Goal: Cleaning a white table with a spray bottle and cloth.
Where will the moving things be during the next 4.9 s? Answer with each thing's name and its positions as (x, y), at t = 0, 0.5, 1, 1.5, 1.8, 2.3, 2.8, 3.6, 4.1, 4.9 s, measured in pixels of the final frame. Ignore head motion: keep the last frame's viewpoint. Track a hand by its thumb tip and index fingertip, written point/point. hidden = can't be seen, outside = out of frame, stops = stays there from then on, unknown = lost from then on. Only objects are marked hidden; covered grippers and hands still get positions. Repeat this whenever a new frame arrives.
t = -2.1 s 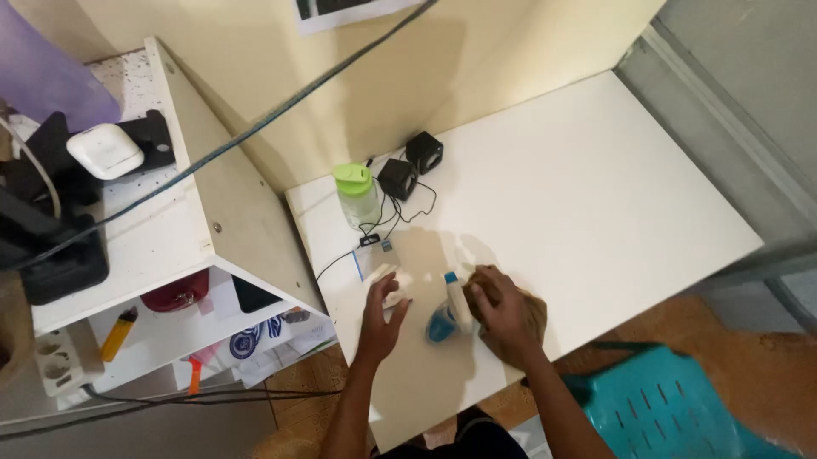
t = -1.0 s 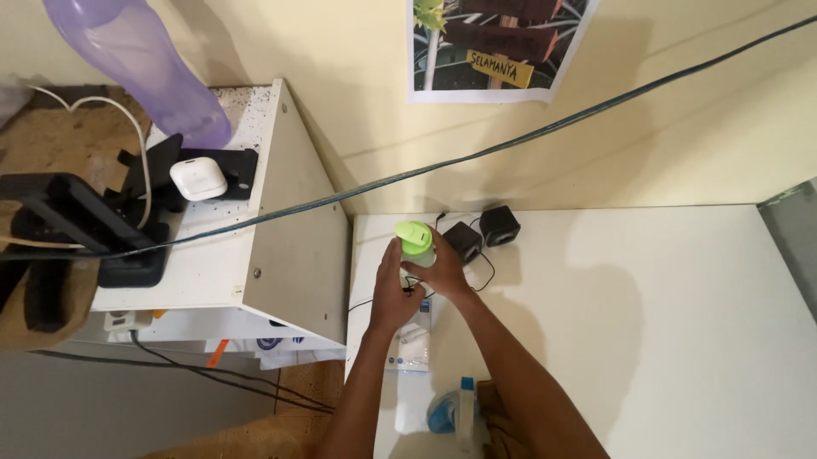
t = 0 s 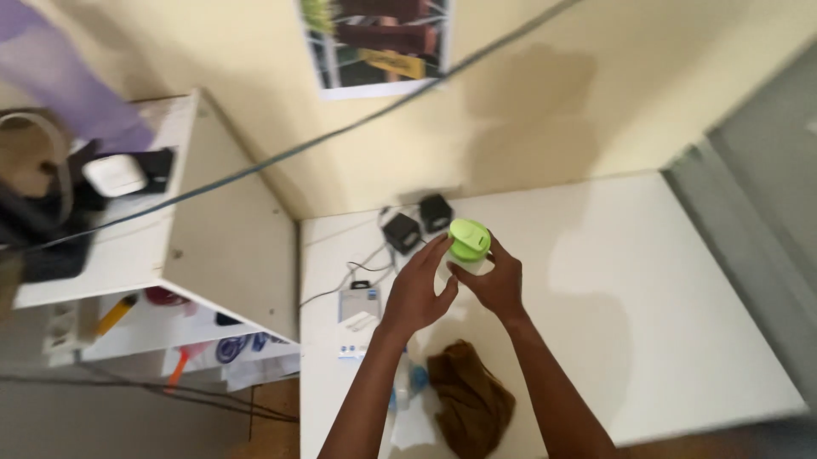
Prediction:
clear water bottle with green lid: (468, 246) (582, 277) (649, 248) (642, 217) (633, 214) stops
small black cube speaker: (401, 232) (401, 232) (401, 232) (401, 232) (401, 232) (401, 232) (403, 221) (472, 204) (552, 220) (555, 245)
small black cube speaker: (435, 212) (435, 212) (435, 212) (435, 212) (435, 212) (435, 212) (433, 202) (526, 204) (595, 233) (594, 255)
thin black speaker cable: (364, 265) (364, 265) (364, 265) (364, 265) (364, 265) (364, 265) (364, 265) (420, 226) (495, 233) (493, 252)
left hand: (455, 282)/(450, 237) (571, 321)/(569, 272) (610, 275)/(604, 241) (589, 242)/(578, 215) (537, 241)/(522, 218) (447, 215)/(422, 200) (426, 220)/(387, 213) (491, 211)/(458, 186) (568, 230)/(541, 198) (572, 255)/(547, 222)
right hand: (451, 263)/(469, 229) (564, 289)/(592, 261) (633, 252)/(660, 237) (632, 220)/(657, 203) (597, 246)/(639, 232) (471, 220)/(484, 189) (429, 215)/(448, 186) (517, 213)/(538, 191) (581, 239)/(610, 218) (581, 261)/(609, 242)

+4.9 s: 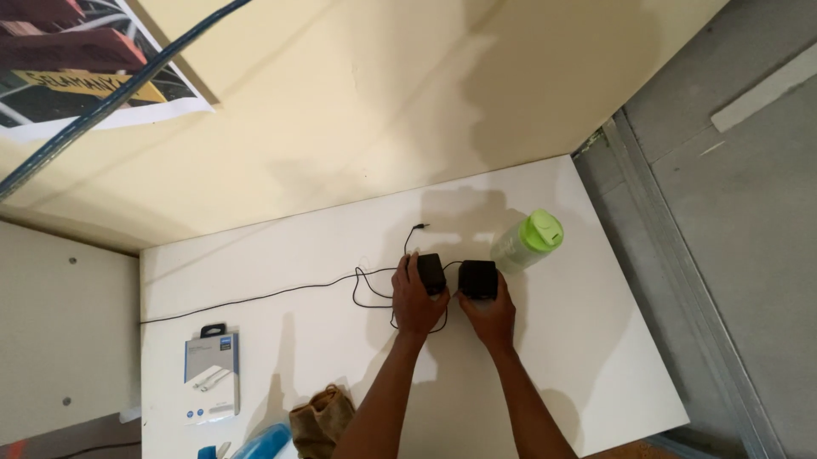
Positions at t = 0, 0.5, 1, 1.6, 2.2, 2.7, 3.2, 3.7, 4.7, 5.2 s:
small black cube speaker: (430, 273) (424, 275) (396, 275) (396, 275) (396, 275) (396, 275) (396, 275) (396, 275) (396, 275) (410, 292)
small black cube speaker: (477, 279) (471, 276) (463, 273) (463, 273) (463, 273) (463, 273) (463, 273) (463, 273) (463, 273) (459, 295)
thin black speaker cable: (363, 278) (284, 284) (284, 284) (284, 284) (282, 296) (256, 292) (229, 295) (224, 284) (370, 314) (343, 315)
left hand: (446, 288)/(415, 251) (439, 291)/(406, 250) (350, 232)/(318, 202) (239, 278)/(233, 260) (234, 309)/(237, 299) (200, 303)/(209, 300) (165, 311)/(174, 304) (164, 289)/(169, 283) (375, 276)/(370, 273) (418, 309)/(399, 282)
right hand: (456, 295)/(492, 267) (456, 295)/(500, 270) (361, 271)/(371, 242) (263, 299)/(259, 276) (245, 306)/(247, 304) (219, 298)/(218, 297) (215, 299)/(212, 297) (216, 289)/(214, 285) (406, 290)/(417, 286) (438, 307)/(478, 285)

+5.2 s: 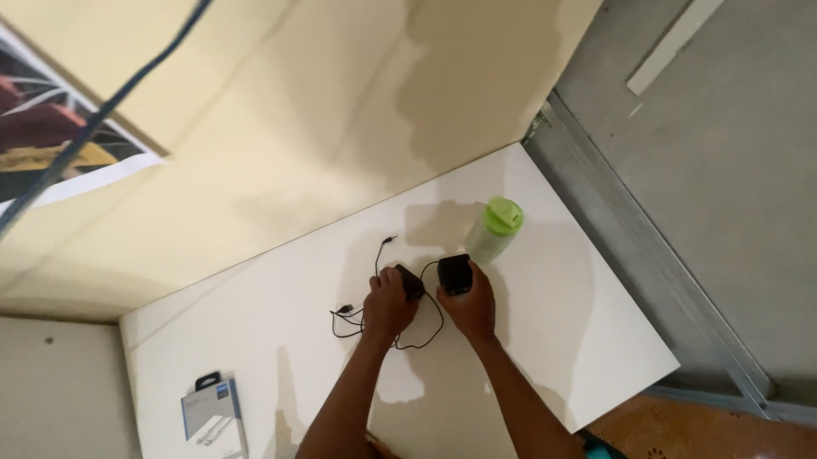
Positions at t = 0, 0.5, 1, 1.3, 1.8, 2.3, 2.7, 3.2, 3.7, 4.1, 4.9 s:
small black cube speaker: (407, 282) (493, 277) (524, 272) (519, 272) (513, 283) stops
small black cube speaker: (454, 274) (528, 268) (557, 260) (553, 260) (558, 273) stops
thin black speaker cable: (350, 320) (419, 306) (450, 302) (445, 302) (467, 291) (457, 306) stops
left hand: (418, 295)/(395, 275) (497, 297)/(482, 264) (533, 289)/(519, 262) (531, 286)/(516, 257) (477, 302)/(463, 280) (396, 353)/(386, 334) (392, 387)/(383, 364) (421, 442)/(414, 418) outside outside outside
right hand: (437, 289)/(469, 259) (515, 282)/(548, 255) (547, 270)/(578, 244) (544, 272)/(575, 247) (483, 297)/(493, 276) (408, 349)/(413, 327) (407, 387)/(414, 365) (441, 437)/(451, 415) outside outside outside

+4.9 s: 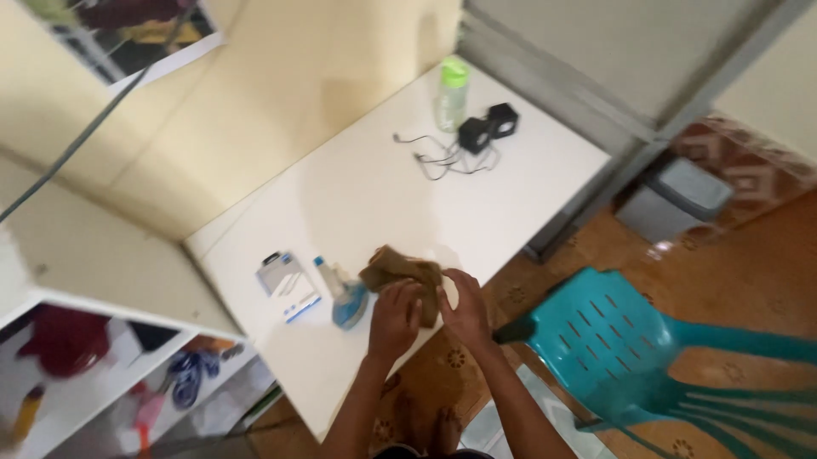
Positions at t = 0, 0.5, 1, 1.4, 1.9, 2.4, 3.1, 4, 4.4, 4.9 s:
blue spray bottle with white trigger: (343, 297) (343, 297) (352, 282) (314, 291) (269, 290) (262, 283) (318, 259) (320, 260) (318, 259) (311, 294)
white and blue product box: (287, 286) (287, 286) (287, 286) (287, 286) (293, 269) (298, 269) (402, 206) (413, 152) stops
left hand: (419, 302)/(419, 287) (347, 322)/(332, 310) (338, 305)/(304, 270) (293, 294)/(272, 270) (248, 295)/(223, 267) (244, 278)/(219, 256) (312, 247)/(289, 225) (318, 231)/(290, 216) (312, 239)/(284, 223) (290, 303)/(264, 277)
right hand: (439, 288)/(446, 270) (374, 308)/(382, 284) (317, 304)/(326, 291) (309, 312)/(310, 278) (281, 294)/(284, 267) (287, 308)/(300, 261) (382, 232)/(404, 195) (400, 172)/(412, 152) (391, 199)/(395, 180) (375, 283)/(384, 264)

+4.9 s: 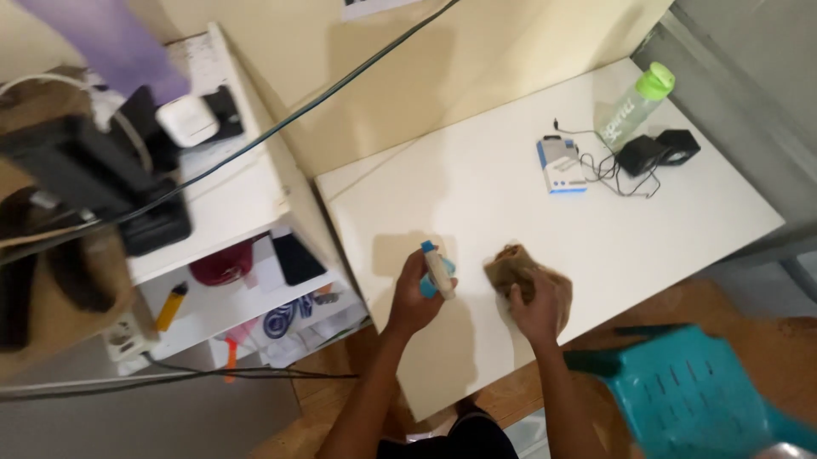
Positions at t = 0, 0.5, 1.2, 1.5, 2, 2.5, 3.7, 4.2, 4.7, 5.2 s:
blue spray bottle with white trigger: (437, 273) (407, 321) (418, 333) (419, 352) (413, 368) (413, 366) (491, 372) (472, 379) (411, 388) (416, 400)
brown cloth: (527, 286) (515, 298) (519, 286) (518, 281) (477, 294) (462, 320) (540, 301) (538, 308) (543, 318) (539, 319)
left hand: (456, 283)/(434, 249) (424, 334)/(408, 295) (435, 343)/(420, 309) (434, 359)/(415, 325) (427, 367)/(409, 335) (429, 359)/(412, 329) (519, 369)/(512, 354) (504, 375)/(496, 369) (436, 381)/(424, 373) (437, 387)/(428, 381)
right hand: (514, 285)/(527, 269) (479, 331)/(492, 312) (503, 311)/(539, 278) (499, 308)/(532, 272) (468, 317)/(482, 292) (456, 353)/(461, 314) (577, 305)/(553, 282) (574, 312)/(548, 288) (576, 321)/(551, 295) (566, 318)/(543, 295)

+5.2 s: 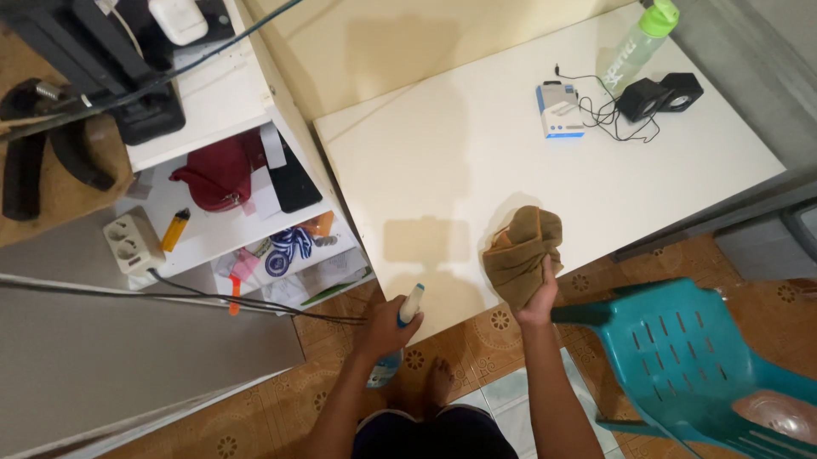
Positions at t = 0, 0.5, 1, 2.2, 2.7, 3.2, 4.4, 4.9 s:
blue spray bottle with white trigger: (401, 326) (384, 335) (353, 322) (335, 317) (345, 304) (354, 289) (360, 281) (351, 291)
brown cloth: (523, 255) (492, 232) (427, 279) (429, 240) (480, 243) (425, 284) (548, 210) (409, 247)
left hand: (421, 314)/(413, 310) (402, 322)/(392, 302) (369, 316)/(366, 301) (351, 314)/(351, 291) (361, 303)/(361, 282) (370, 287)/(370, 267) (376, 278)/(375, 257) (367, 284)/(361, 264)
right hand: (550, 255)/(530, 236) (488, 235)/(484, 238) (425, 303)/(431, 282) (425, 245)/(421, 249) (474, 254)/(487, 235) (426, 298)/(424, 284) (534, 219)/(550, 200) (409, 272)/(410, 253)

